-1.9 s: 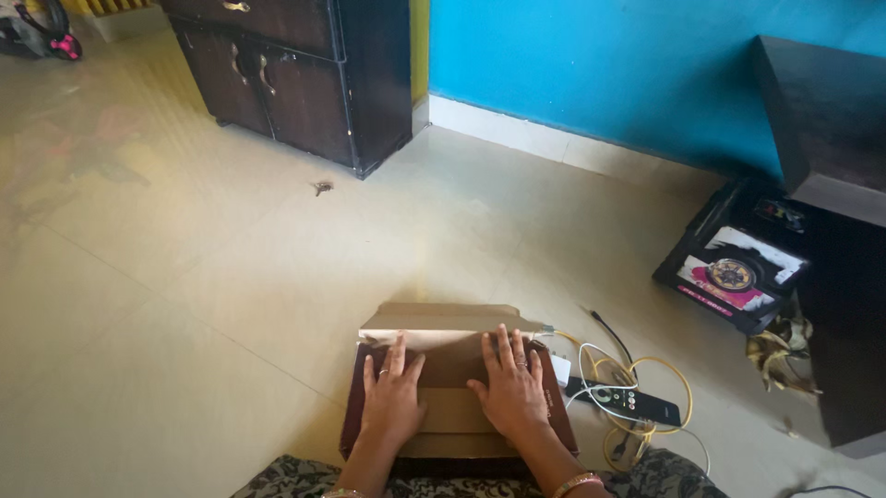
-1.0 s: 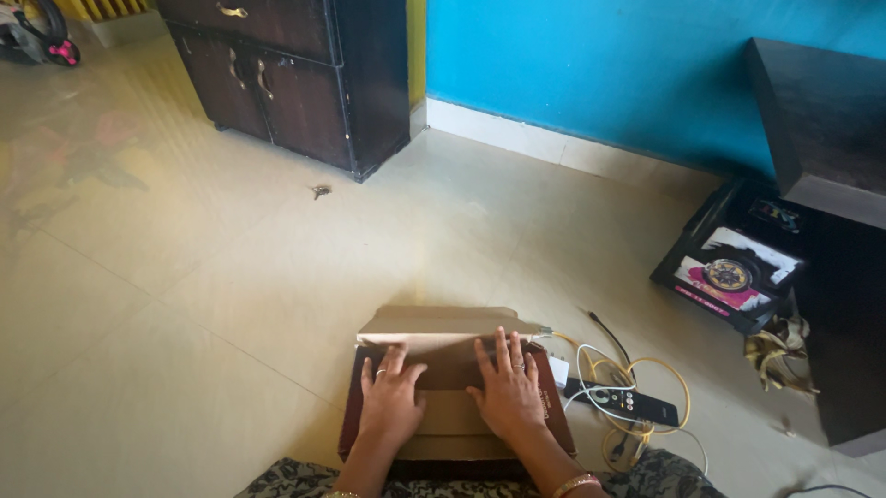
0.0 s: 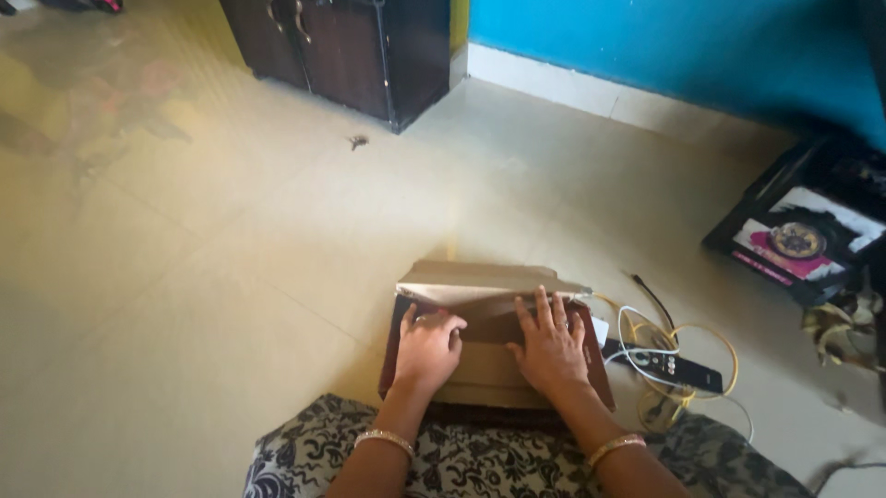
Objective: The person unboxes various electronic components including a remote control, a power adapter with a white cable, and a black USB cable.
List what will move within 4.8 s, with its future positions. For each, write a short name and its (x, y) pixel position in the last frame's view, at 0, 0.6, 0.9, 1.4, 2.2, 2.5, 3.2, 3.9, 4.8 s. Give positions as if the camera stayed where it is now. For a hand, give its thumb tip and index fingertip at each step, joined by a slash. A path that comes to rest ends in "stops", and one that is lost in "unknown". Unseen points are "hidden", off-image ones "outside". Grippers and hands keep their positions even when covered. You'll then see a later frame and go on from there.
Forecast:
red cardboard box: (491, 349) (494, 346) (492, 345) (489, 344) (417, 342) (412, 340) (376, 344) (357, 349) (338, 360)
black remote control: (667, 367) (667, 367) (667, 367) (667, 367) (667, 367) (667, 367) (667, 367) (667, 367) (646, 360)
left hand: (453, 334)/(461, 328) (453, 328)/(459, 323) (450, 325)/(455, 317) (415, 333)/(405, 297) (370, 333)/(347, 313) (358, 345)/(325, 318) (299, 374)/(245, 365) (316, 370)/(269, 323) (604, 363)/(556, 333)
right hand: (510, 348)/(520, 298) (513, 347)/(523, 298) (515, 342)/(526, 293) (552, 332)/(585, 288) (482, 337)/(518, 289) (478, 344)/(514, 297) (439, 338)/(451, 282) (418, 332)/(437, 278) (671, 359)/(677, 355)

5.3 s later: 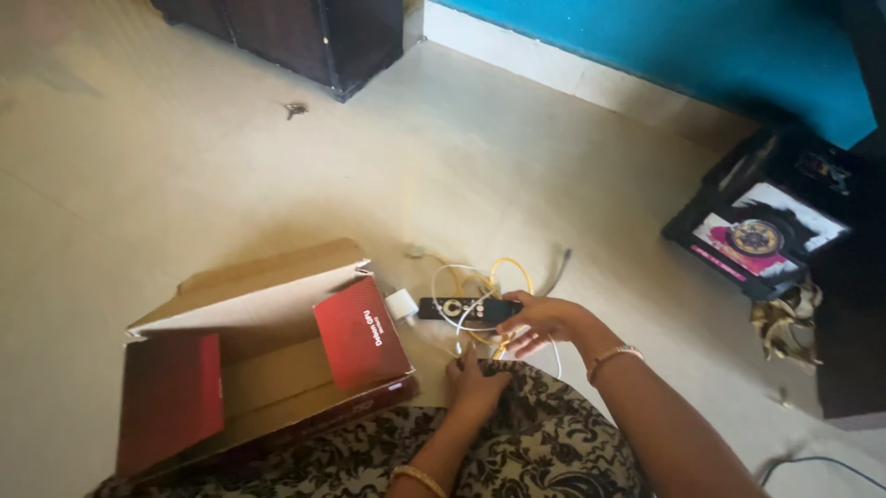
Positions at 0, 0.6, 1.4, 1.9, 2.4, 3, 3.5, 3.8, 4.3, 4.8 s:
red cardboard box: (266, 362) (266, 362) (266, 362) (266, 362) (411, 345) (328, 352) (328, 351) (331, 352) (338, 349) (331, 356)
black remote control: (471, 310) (487, 327) stops
yellow cable: (485, 293) (436, 366) stops
long black USB cable: (824, 459) (824, 459) outside (619, 343) (542, 294) (487, 309) stops
short black cable: (556, 273) (522, 264) stops
left hand: (511, 375)/(466, 340) (541, 389)/(528, 373) outside (430, 428)/(430, 388) (295, 373)/(270, 347) (220, 392)/(166, 366) (210, 387)/(179, 363) (196, 383)/(169, 362) (192, 383)/(168, 363) (261, 384)/(233, 341)
right hand: (502, 331)/(503, 302) (703, 383)/(698, 366) outside (605, 310)/(606, 310) (510, 305)/(516, 303) (389, 327)/(405, 296) (401, 322)/(397, 263) (401, 327)/(394, 266) (402, 330)/(392, 269) (357, 317)/(375, 256)

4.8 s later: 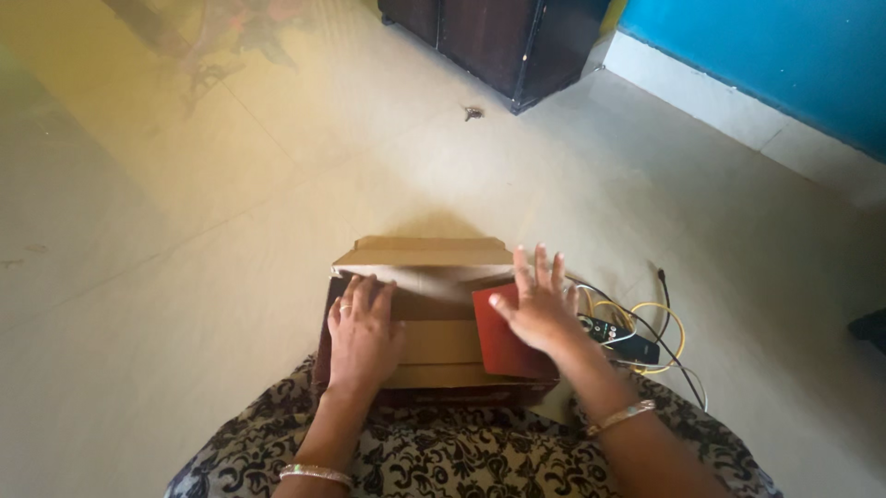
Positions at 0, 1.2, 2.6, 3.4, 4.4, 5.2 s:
red cardboard box: (436, 326) (424, 328) (435, 324) (421, 328) stops
black remote control: (617, 340) (617, 340) (617, 340) (617, 340) (642, 339) (628, 329)
left hand: (397, 326)/(386, 282) (380, 320)/(363, 289) (375, 315)/(364, 288) (443, 352)/(439, 316) (562, 346)/(546, 328) (600, 353)/(590, 332)
right hand: (492, 296)/(522, 246) (478, 333)/(493, 273) (486, 327)/(502, 270) (531, 266)/(555, 231) (615, 333)/(606, 319) (617, 329)/(613, 321)

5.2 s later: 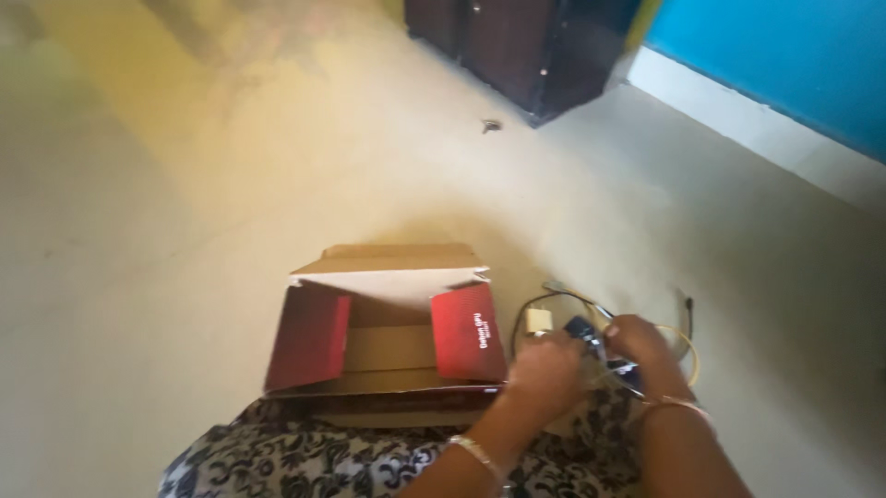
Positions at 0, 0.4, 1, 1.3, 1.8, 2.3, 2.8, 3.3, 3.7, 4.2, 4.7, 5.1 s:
red cardboard box: (390, 339) (390, 339) (390, 339) (390, 339) (392, 333) (392, 333) (389, 338) (392, 334) (394, 337) (372, 330) (369, 331) (363, 329)
black remote control: (606, 353) (633, 338) (589, 336) (548, 318) (509, 326) (515, 337) (523, 353) stops
left hand: (577, 377)/(570, 354) (626, 354)/(596, 304) (587, 353)/(539, 313) (596, 374)/(548, 308) (338, 334)/(286, 277) (333, 328)/(307, 273) (273, 316)/(257, 297) (286, 340)/(282, 333) (299, 337)/(284, 320) (268, 353)/(243, 310) (297, 386)/(238, 321) (266, 380)/(218, 320)
right hand: (611, 353)/(609, 345) (616, 320)/(627, 292) (581, 341)/(576, 287) (542, 327)/(554, 290) (506, 330)/(518, 299) (514, 334)/(515, 307) (454, 312)/(489, 265) (416, 366)/(463, 284) (435, 344)/(470, 276) (498, 294)/(496, 256) (505, 278)/(523, 261) (464, 283)/(474, 288)

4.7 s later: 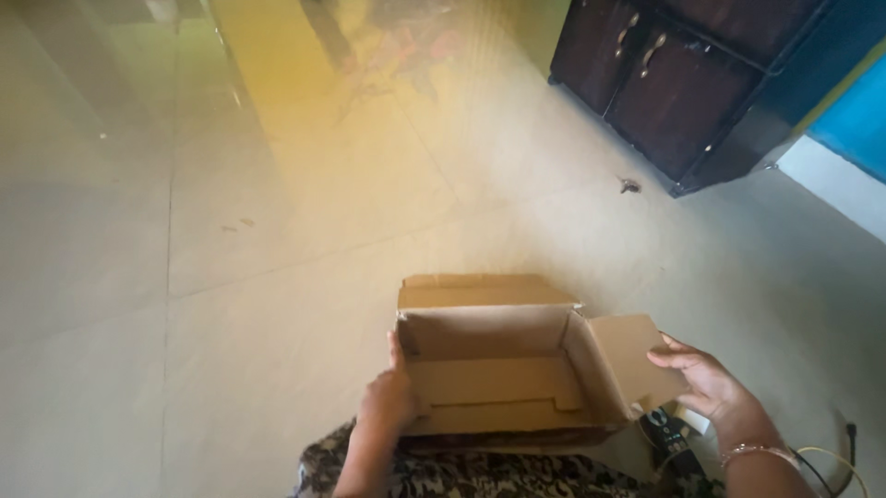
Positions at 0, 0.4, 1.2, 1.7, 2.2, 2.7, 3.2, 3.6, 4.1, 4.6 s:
left hand: (422, 405)/(382, 332) (399, 393)/(369, 328) (396, 393)/(375, 329) (394, 393)/(363, 324) (395, 381)/(396, 315) (435, 382)/(443, 306) (476, 358)/(432, 307) (469, 364)/(436, 303) (399, 360)/(395, 301) (512, 351)/(503, 292)
right hand: (647, 349)/(659, 333) (600, 343)/(601, 347) (589, 369)/(592, 321) (580, 373)/(582, 314) (593, 360)/(595, 304) (565, 350)/(589, 295) (552, 352)/(579, 302) (558, 349)/(584, 304) (595, 360)/(582, 299) (708, 329)/(721, 285)

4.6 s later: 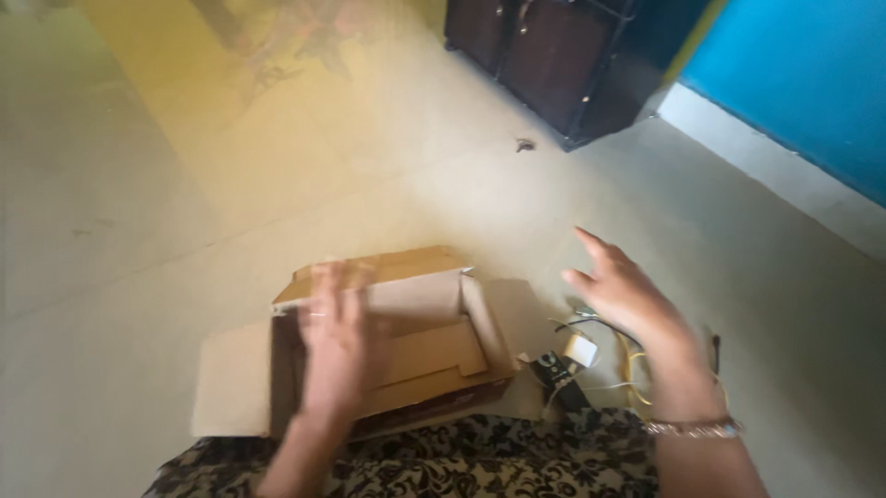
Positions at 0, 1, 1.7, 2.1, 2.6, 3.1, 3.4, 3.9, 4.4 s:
black remote control: (559, 383) (571, 381) (602, 367) (667, 294) (355, 331) (391, 319) (420, 305) (441, 338) (388, 294)
white power adapter with cable: (581, 350) (594, 348) (607, 349) (617, 351) (588, 361) stops
left hand: (383, 317)/(366, 257) (567, 412)/(555, 359) (561, 393)/(563, 365) (587, 394)/(584, 384) (342, 306)/(338, 276) (380, 315)/(379, 296) (377, 312)/(378, 299) (414, 347)/(436, 319) (337, 324)/(376, 297)
right hand: (568, 274)/(581, 232) (570, 380)/(587, 366) (589, 368)/(595, 367) (652, 317)/(659, 310) (373, 374)/(377, 346) (454, 301)/(446, 291) (480, 282)/(483, 277) (473, 291)/(488, 261) (348, 389)/(361, 319)

